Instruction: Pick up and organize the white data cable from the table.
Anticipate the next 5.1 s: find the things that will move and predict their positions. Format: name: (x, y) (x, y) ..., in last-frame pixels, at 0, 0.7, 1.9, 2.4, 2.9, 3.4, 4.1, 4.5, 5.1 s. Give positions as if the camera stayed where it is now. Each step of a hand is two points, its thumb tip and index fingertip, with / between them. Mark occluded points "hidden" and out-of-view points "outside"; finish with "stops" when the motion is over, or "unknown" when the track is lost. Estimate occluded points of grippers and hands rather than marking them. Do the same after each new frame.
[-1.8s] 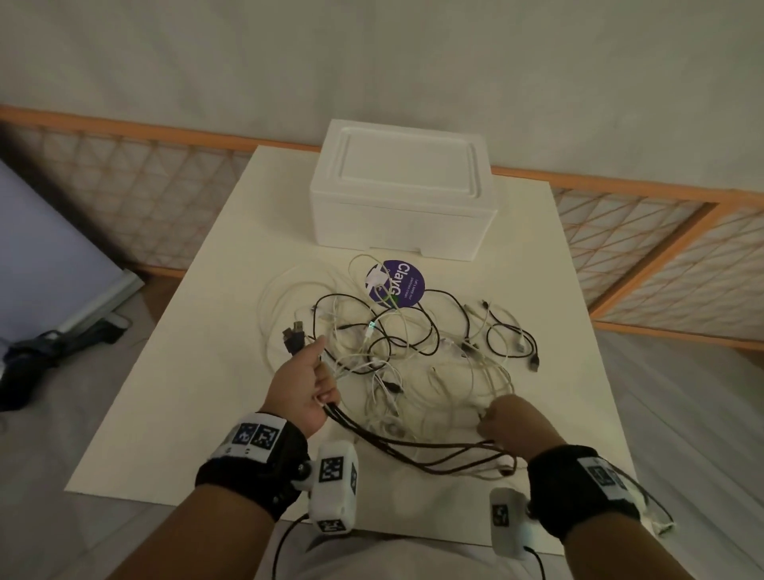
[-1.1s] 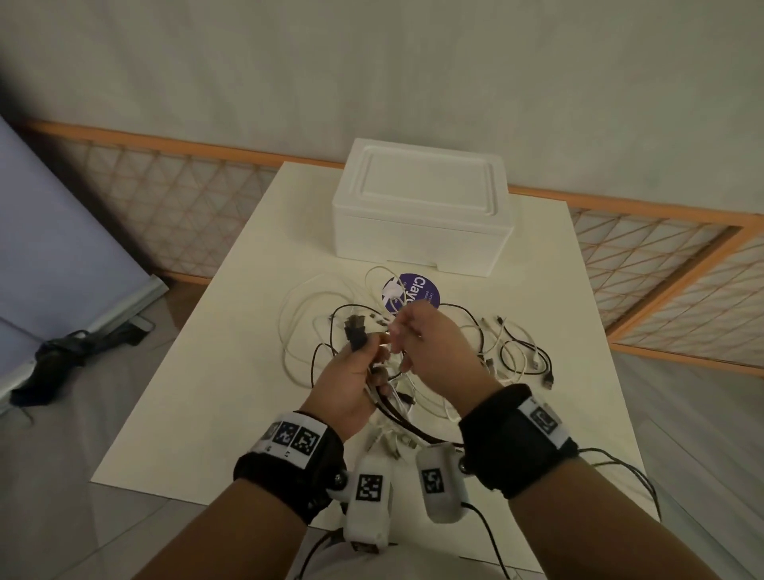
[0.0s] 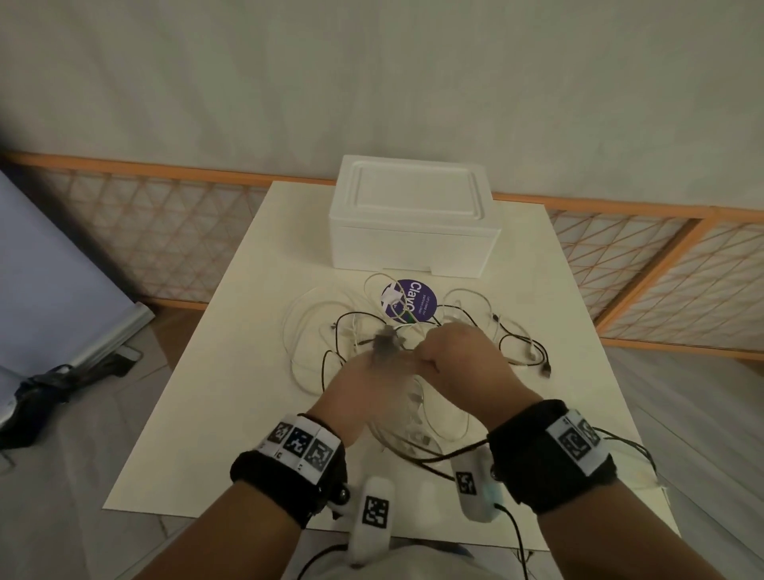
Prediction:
bundle of black and white cables: (406, 456) (367, 422) (376, 405) (346, 375) (349, 370) (347, 342) (405, 381) (434, 405) (411, 419)
white data cable: (436, 413) (436, 364) (422, 362) (439, 348) (460, 418) hidden hidden hidden hidden
left hand: (405, 361)/(409, 364) (343, 305)/(343, 295) (382, 309)/(392, 289) (280, 263)/(295, 271) (288, 253)/(289, 283) (246, 288)/(233, 311) (279, 321)/(270, 348) (315, 341)/(309, 367) (401, 363)/(395, 388)
right hand: (402, 363)/(415, 366) (419, 306)/(415, 309) (385, 297)/(384, 302) (419, 297)/(419, 303) (480, 295)/(489, 242) (422, 329)/(418, 323) (554, 364)/(566, 371) (565, 401)/(579, 408) (412, 435)/(420, 428)

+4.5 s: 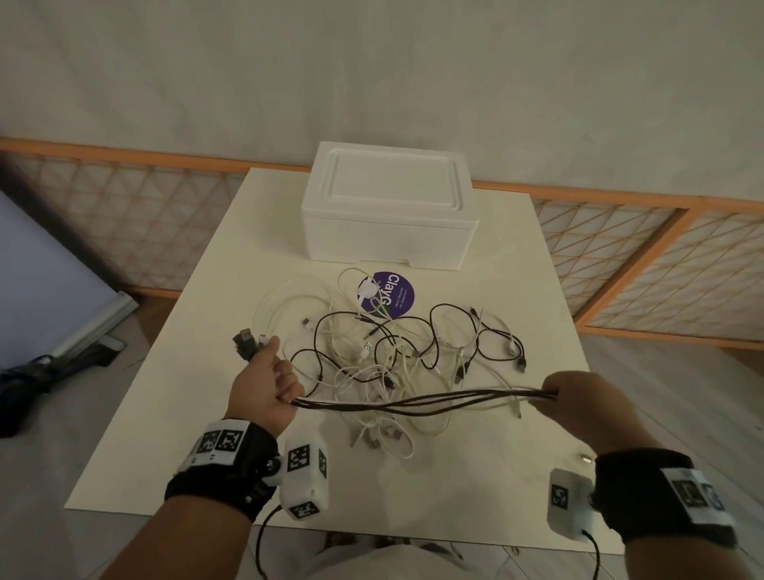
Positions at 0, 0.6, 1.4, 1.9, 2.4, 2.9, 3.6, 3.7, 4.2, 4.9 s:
bundle of black and white cables: (400, 404) (374, 419) (419, 421) (416, 397) (420, 396) (417, 394) (403, 405) (409, 407) (407, 402) (404, 410)
white data cable: (506, 334) (506, 334) (483, 329) (447, 374) (445, 407) hidden hidden hidden hidden hidden
thick white data cable: hidden hidden (433, 390) (427, 377) (422, 364) (417, 351) (405, 337) (404, 336) (397, 332) (421, 321)
tangle of thin black and white cables: (370, 353) (370, 353) (370, 353) (370, 353) (370, 353) (370, 353) (370, 353) (370, 353) (370, 353) (397, 357)
left hand: (279, 339)/(271, 366) (366, 362)/(358, 388) (369, 342)/(383, 354) (405, 325)/(407, 325) (385, 309)/(401, 319) (365, 304)/(364, 323) (396, 319)/(400, 320) (406, 341)/(413, 328) (416, 318)/(412, 317) (402, 321)/(398, 322)
right hand: (534, 399)/(547, 406) (373, 436)/(385, 427) (477, 350)/(484, 358) (393, 316)/(395, 295) (400, 347)/(396, 330) (420, 339)/(419, 343) (418, 316)/(413, 315) (411, 311)/(404, 307) (406, 307)/(409, 299) (408, 290)/(401, 281)

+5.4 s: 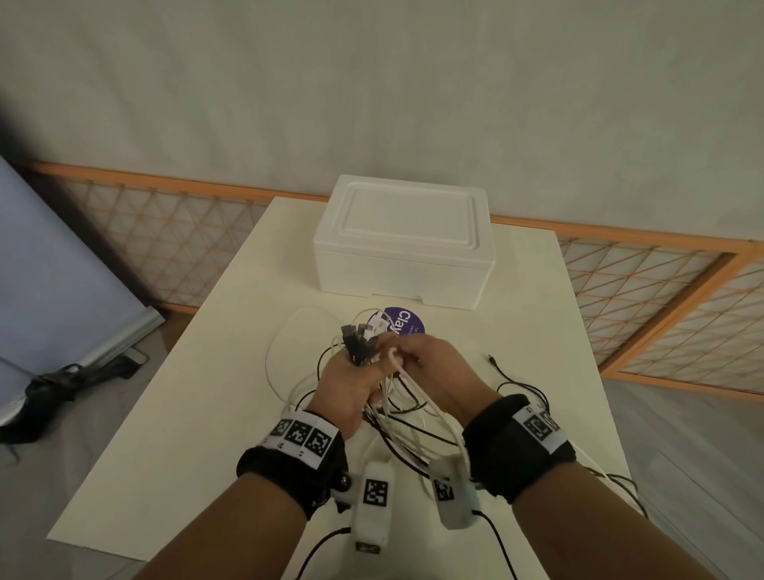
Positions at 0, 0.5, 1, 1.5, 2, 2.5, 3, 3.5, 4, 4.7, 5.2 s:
bundle of black and white cables: (398, 445) (397, 449) (392, 431) (390, 439) (376, 449) (365, 447) (378, 444) (368, 464) (384, 516) (388, 516) (366, 494)
short black USB cable: (523, 387) (523, 387) (523, 387) (523, 387) (523, 387) (523, 387) (523, 387) (523, 387) (523, 387) (414, 373) (340, 434)
thick white data cable: (424, 401) (434, 391) (447, 404) (556, 339) (581, 349) (587, 365) (490, 462) hidden hidden hidden hidden
tangle of thin black and white cables: (392, 401) (394, 394) (391, 392) (392, 381) (380, 373) (357, 374) stops
left hand: (397, 356)/(394, 343) (396, 354)/(392, 357) (391, 332)/(395, 330) (391, 336)/(388, 342) (361, 349)/(356, 346) (320, 334)/(314, 335) (301, 336)/(285, 354) (263, 387)/(257, 421) (261, 421)/(249, 456) (316, 406)/(318, 421) (315, 389)/(328, 388)
right hand: (396, 357)/(382, 358) (391, 322)/(387, 319) (382, 338)/(373, 342) (382, 318)/(376, 302) (442, 277)/(421, 288) (499, 231)/(475, 228) (607, 377)/(586, 347) (429, 462)/(439, 458) (490, 470)/(503, 476) (426, 385)/(422, 391) (371, 444)/(368, 445)

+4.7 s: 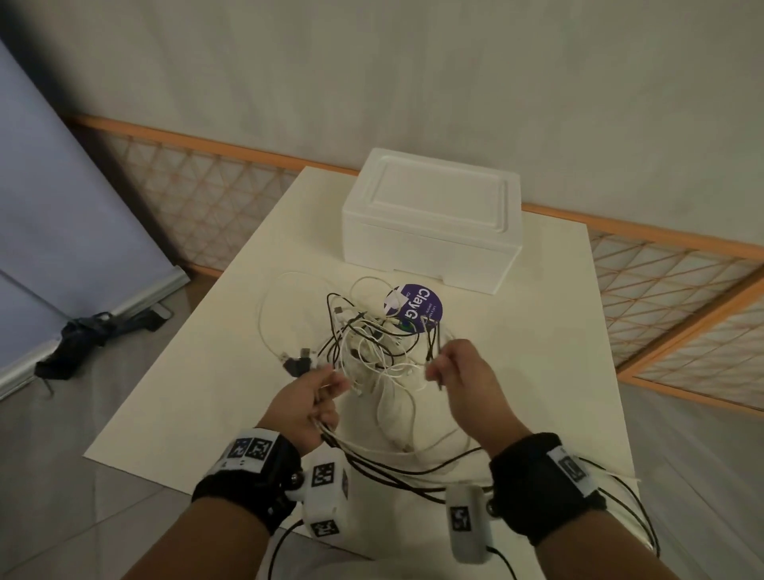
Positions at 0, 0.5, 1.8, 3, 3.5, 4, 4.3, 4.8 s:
bundle of black and white cables: (394, 474) (375, 450) (362, 457) (358, 439) (366, 431) (338, 424) (349, 466) (358, 482)
short black USB cable: (432, 343) (360, 394) (430, 284) (352, 387) hidden hidden hidden hidden
white data cable: hidden hidden hidden hidden hidden (393, 407) (404, 428) (404, 444)
left hand: (334, 366)/(335, 379) (335, 349)/(347, 350) (336, 353)/(339, 370) (302, 339)/(298, 364) (305, 317)/(298, 358) (277, 344)/(264, 376) (278, 381)/(278, 392) (328, 370)/(325, 389)
right hand: (442, 357)/(438, 361) (383, 407)/(380, 407) (412, 325)/(399, 293) (394, 390)/(397, 393) (307, 403)/(319, 396) (395, 433)/(430, 452) (401, 433)/(418, 460) (401, 404)/(402, 404)

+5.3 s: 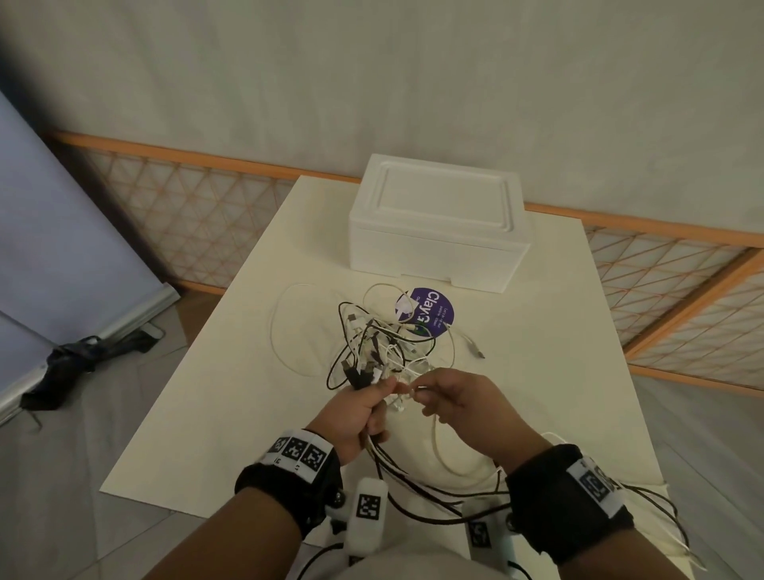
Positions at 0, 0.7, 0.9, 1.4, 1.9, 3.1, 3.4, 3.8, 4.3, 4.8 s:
bundle of black and white cables: (412, 483) (387, 454) (384, 464) (373, 460) (385, 436) (356, 436) (368, 453) (391, 498) (418, 446) (418, 426)
white data cable: (438, 452) (431, 434) (429, 438) (425, 437) hidden hidden hidden hidden hidden hidden
long white data cable: hidden hidden hidden hidden hidden (433, 416) (433, 416) (443, 451) (464, 352) (395, 364)
left hand: (392, 377)/(407, 390) (380, 400)/(399, 406) (380, 413)/(413, 422) (377, 406)/(394, 412) (328, 349)/(333, 379) (288, 359)/(285, 390) (271, 377)/(267, 405) (303, 394)/(290, 416) (357, 343)/(351, 374) (379, 365)/(390, 351)
right hand: (420, 396)/(410, 395) (391, 381)/(378, 342) (383, 389)/(359, 328) (359, 376)/(349, 363) (363, 392)/(362, 353) (382, 459)/(411, 456) (432, 440)/(461, 473) (492, 427)/(506, 435) (477, 345)/(473, 352) (396, 361)/(400, 365)

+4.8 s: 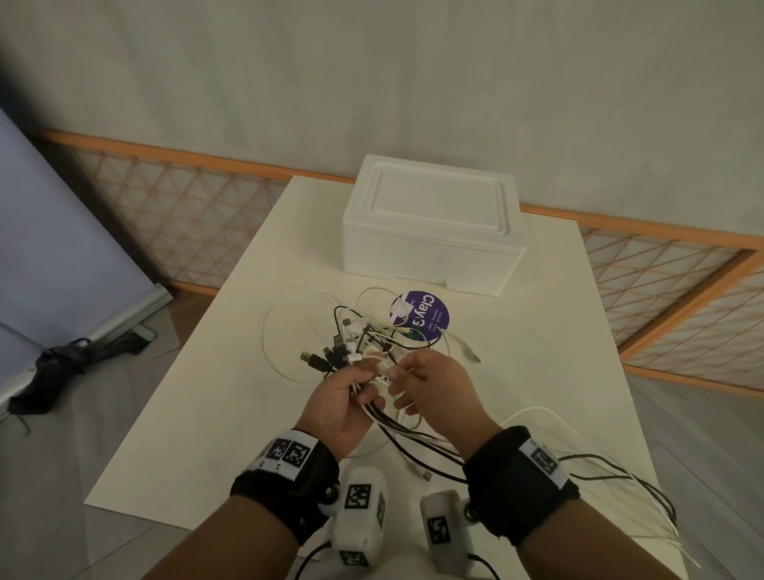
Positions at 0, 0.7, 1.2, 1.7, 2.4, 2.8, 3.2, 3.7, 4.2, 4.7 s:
bundle of black and white cables: (412, 437) (399, 445) (381, 473) (390, 480) (417, 400) (399, 407) (390, 411) (386, 414) (380, 409) (375, 413)
long white data cable: (388, 373) (374, 401) (393, 421) (434, 378) (435, 357) (462, 336) (496, 365) (518, 333) (551, 320) (553, 285)
tangle of thin black and white cables: (380, 338) (380, 338) (380, 338) (390, 373) (419, 362) (413, 360) (393, 365) (382, 373) (386, 373) (380, 373)
left hand: (371, 373)/(383, 359) (356, 353)/(366, 373) (327, 379)/(298, 395) (381, 377)/(389, 383) (419, 323)/(417, 329) (404, 347)/(408, 337) (398, 343)/(400, 342) (391, 342)/(391, 344) stops
right hand: (389, 370)/(393, 374) (372, 408)/(387, 419) (444, 384)/(441, 384) (425, 349)/(421, 362) (408, 353)/(408, 346) (419, 302)/(408, 308) (402, 318)/(388, 321) (393, 320)/(383, 319) (387, 303)/(389, 292) (382, 315)/(379, 319)

